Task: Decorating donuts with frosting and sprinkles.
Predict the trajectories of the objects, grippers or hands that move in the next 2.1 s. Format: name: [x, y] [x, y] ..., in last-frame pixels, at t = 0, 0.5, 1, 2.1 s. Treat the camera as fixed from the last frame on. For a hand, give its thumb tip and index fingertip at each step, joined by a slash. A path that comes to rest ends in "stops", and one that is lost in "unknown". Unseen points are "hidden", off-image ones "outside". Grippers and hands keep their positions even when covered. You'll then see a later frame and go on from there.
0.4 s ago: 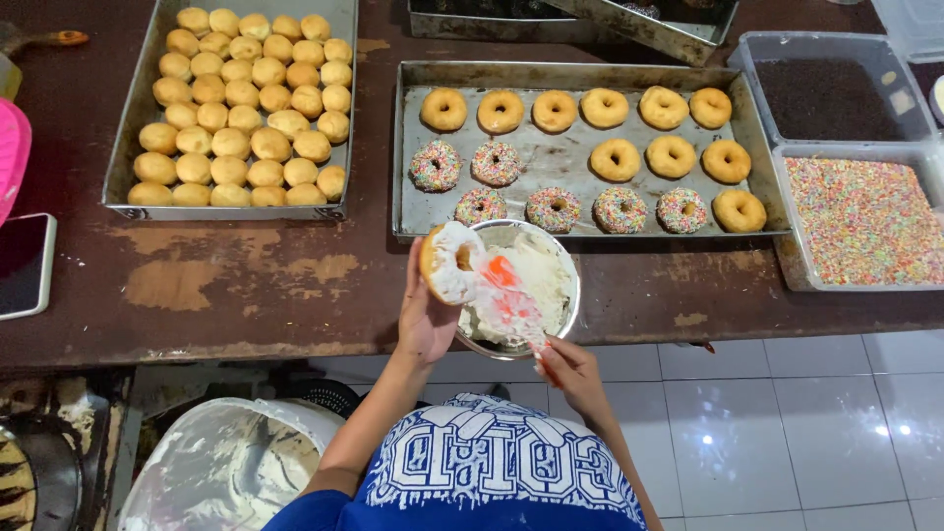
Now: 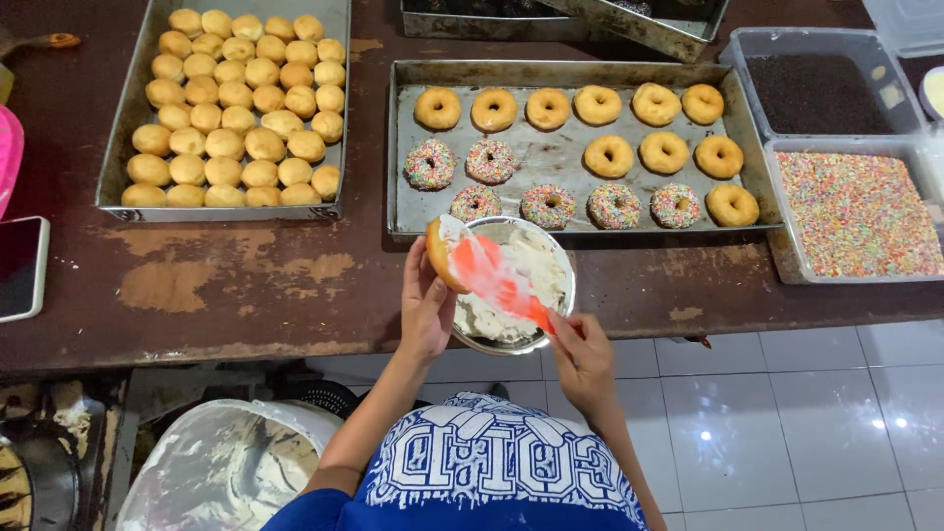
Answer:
white-frosted donut: [450, 255] [444, 257] [448, 249] [475, 278]
orange-red spatula: [503, 286] [547, 284] [536, 293] [569, 287]
left hand: [443, 279]/[422, 239] [408, 267]/[410, 229] [418, 261]/[415, 224] [435, 267]/[467, 247]
right hand: [551, 337]/[551, 312] [574, 341]/[576, 319] [570, 345]/[574, 328] [598, 335]/[605, 314]

